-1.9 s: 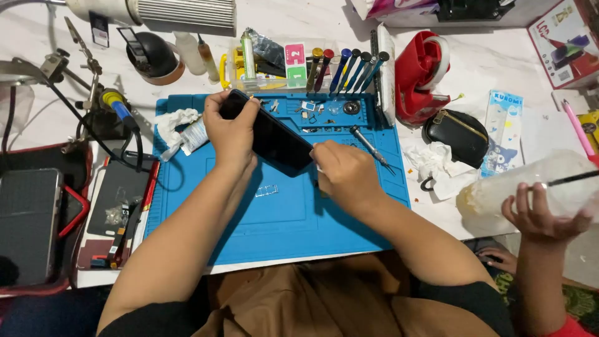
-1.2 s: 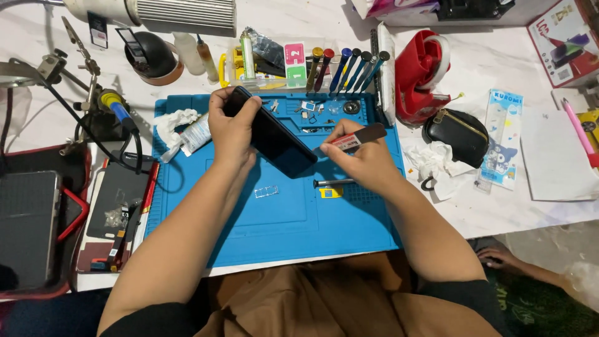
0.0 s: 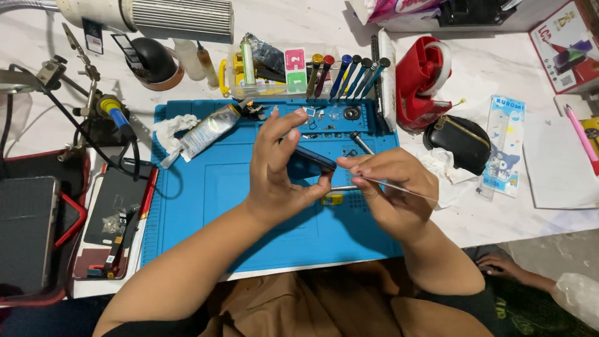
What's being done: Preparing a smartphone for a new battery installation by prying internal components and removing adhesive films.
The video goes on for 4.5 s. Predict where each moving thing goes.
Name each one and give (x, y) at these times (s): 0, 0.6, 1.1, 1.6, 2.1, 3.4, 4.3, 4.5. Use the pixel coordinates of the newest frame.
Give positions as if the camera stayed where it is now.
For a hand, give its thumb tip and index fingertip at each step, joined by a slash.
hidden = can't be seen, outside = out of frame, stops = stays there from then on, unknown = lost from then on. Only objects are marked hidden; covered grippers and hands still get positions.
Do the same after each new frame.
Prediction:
dark blue smartphone: (307, 162) (305, 164) (308, 170) (306, 157) (318, 170) (323, 172) (295, 152) (290, 152)
flat metal pry tool with red label: (391, 186) (343, 227) (364, 215) (375, 203) (380, 215) (398, 156) (375, 169) (367, 169)
left hand: (329, 163)/(300, 133) (321, 170)/(314, 143) (329, 174)/(324, 152) (326, 161)/(280, 115) (346, 180)/(315, 136) (343, 181)/(316, 165) (302, 140)/(268, 127) (285, 125)/(255, 115)
right hand: (353, 178)/(362, 174) (332, 199)/(327, 205) (333, 190)/(334, 190) (332, 171)/(339, 175) (333, 185)/(339, 187) (351, 156)/(364, 159) (343, 154)/(348, 154) (332, 156)/(339, 154)

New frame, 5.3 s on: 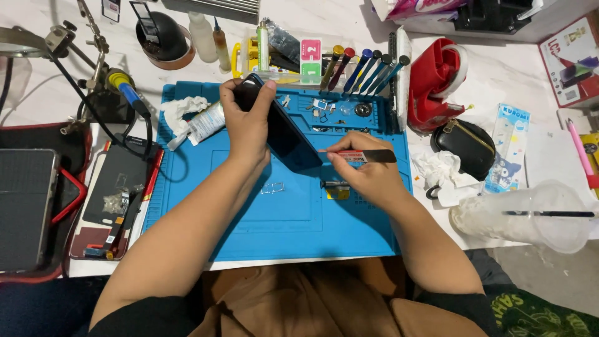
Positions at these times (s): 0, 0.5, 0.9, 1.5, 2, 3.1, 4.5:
dark blue smartphone: (281, 126) (281, 127) (277, 123) (277, 117) (290, 122) (324, 145) (316, 146)
flat metal pry tool with red label: (358, 156) (362, 148) (365, 141) (371, 130) (358, 169) (429, 168) (389, 189)
left hand: (274, 81)/(250, 83) (284, 91)/(246, 88) (275, 86)/(237, 85) (262, 79)/(237, 85) (256, 78)/(262, 84) (343, 165)/(317, 99) (348, 159)/(296, 114)
right hand: (330, 152)/(330, 154) (327, 155)/(328, 161) (322, 149)/(323, 155) (337, 131)/(339, 130) (334, 153)/(328, 137) (386, 155)/(388, 146) (352, 160)/(358, 166)

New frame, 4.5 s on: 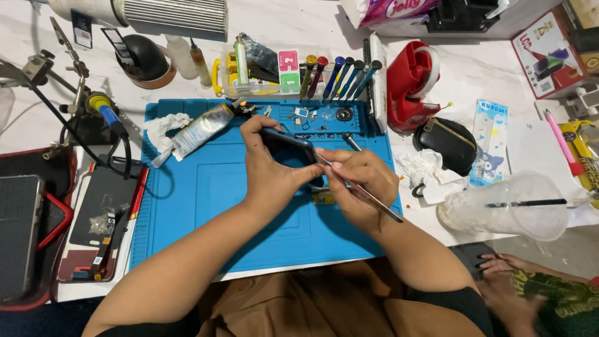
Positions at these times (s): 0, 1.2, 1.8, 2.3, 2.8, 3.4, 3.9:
dark blue smartphone: (292, 154) (289, 156) (304, 150) (293, 143) (298, 148) (299, 155) (300, 157)
flat metal pry tool with red label: (362, 191) (360, 194) (358, 163) (356, 130) (325, 127) (325, 141) hidden
left hand: (325, 164)/(270, 124) (314, 155)/(267, 136) (299, 132)/(281, 123) (275, 111)/(274, 109) (282, 118)/(281, 116) (290, 124)/(290, 123) (291, 135)/(290, 134)
right hand: (324, 165)/(330, 171) (324, 163)/(325, 168) (344, 157)/(328, 136) (358, 131)/(357, 129) (338, 140)/(331, 130) (331, 149)/(327, 150) (325, 153)/(327, 153)

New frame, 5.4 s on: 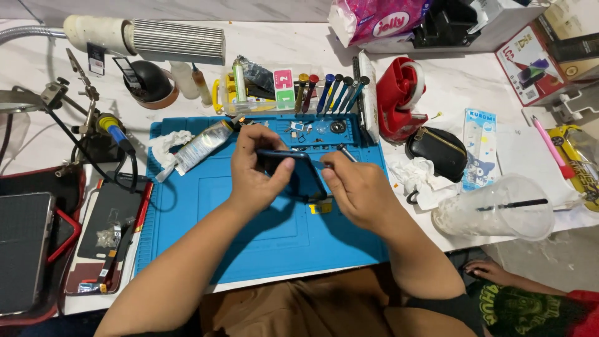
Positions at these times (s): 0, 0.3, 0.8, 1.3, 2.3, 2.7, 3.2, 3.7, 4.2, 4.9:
dark blue smartphone: (298, 176) (294, 158) (293, 160) (298, 158) (298, 146) (289, 173) (280, 178) stops
flat metal pry tool with red label: (320, 165) (324, 164) (331, 162) hidden hidden (342, 141) (346, 147) hidden hidden hidden
left hand: (291, 156)/(274, 139) (272, 131)/(272, 123) (284, 151)/(285, 133) (293, 157)/(295, 138) (292, 162)/(289, 127) (285, 181)/(294, 169) (274, 184)/(285, 172) (274, 184)/(285, 171) (273, 185)/(285, 170) (270, 182)/(280, 167)
right hand: (326, 166)/(322, 171) (333, 156)/(331, 158) (334, 164)/(335, 164) (347, 165)/(341, 169) (343, 147)/(346, 150) (346, 146)/(336, 124) (343, 148)/(346, 140) (337, 167)/(332, 169) (333, 168)/(329, 176) (322, 171)/(321, 174)

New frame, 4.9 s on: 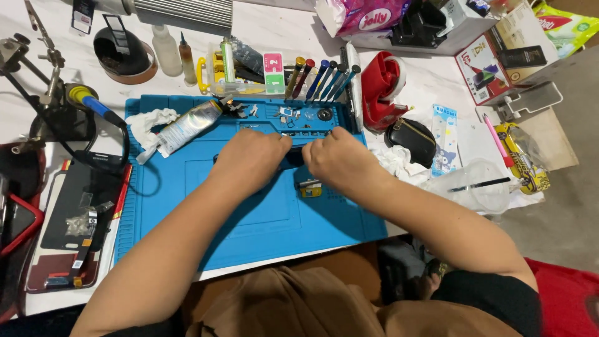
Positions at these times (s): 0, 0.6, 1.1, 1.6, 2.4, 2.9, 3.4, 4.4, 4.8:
dark blue smartphone: (283, 159) (281, 161) (286, 157) (307, 137) (327, 165) (326, 164) (327, 163) (325, 152) (327, 150)
flat metal pry tool with red label: hidden hidden hidden (375, 141) (404, 157) (403, 172) (403, 173) (374, 159) (396, 153)
left hand: (269, 164)/(280, 149) (281, 173)/(286, 151) (278, 166)/(286, 149) (305, 150)/(304, 127) (324, 169)/(323, 160) (325, 167)/(321, 158) (322, 166)/(320, 158) (320, 159)/(321, 145) (318, 158)/(320, 141)
right hand: (324, 152)/(323, 155) (331, 144)/(324, 147) (325, 148)/(319, 145) (383, 129)/(373, 124) (368, 153)/(362, 152) (368, 162)/(361, 164) (365, 156)/(358, 159) (353, 140)/(347, 143) (362, 138)/(358, 139)

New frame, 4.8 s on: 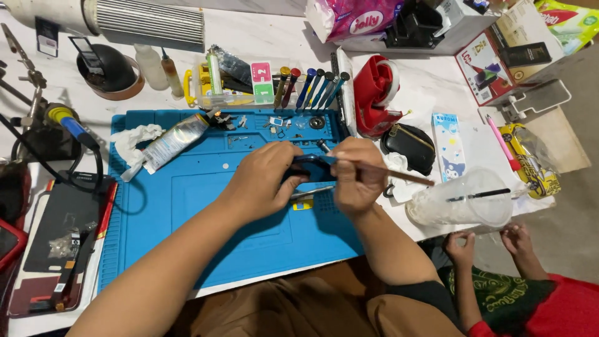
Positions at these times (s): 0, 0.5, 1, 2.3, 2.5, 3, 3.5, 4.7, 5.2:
dark blue smartphone: (310, 167) (308, 166) (302, 160) (291, 156) (293, 159) (294, 160) (291, 158) (282, 157) (271, 156)
flat metal pry tool with red label: (379, 171) (381, 168) (354, 178) (381, 171) (377, 168) (373, 171) (333, 207) (366, 166) (341, 189)
left hand: (302, 175)/(303, 158) (299, 173)/(297, 159) (298, 166)/(292, 154) (303, 173)/(278, 144) (304, 175)/(279, 145) (303, 175)/(280, 147) (302, 171)/(279, 146) (299, 171)/(272, 122) (292, 164)/(269, 138)
right hand: (343, 156)/(339, 157) (346, 158)/(342, 161) (333, 164)/(329, 162) (345, 157)/(343, 156) (340, 158)/(336, 156) (337, 160)/(332, 159) (318, 170)/(312, 171) (331, 155)/(331, 154) (306, 172)/(309, 171)

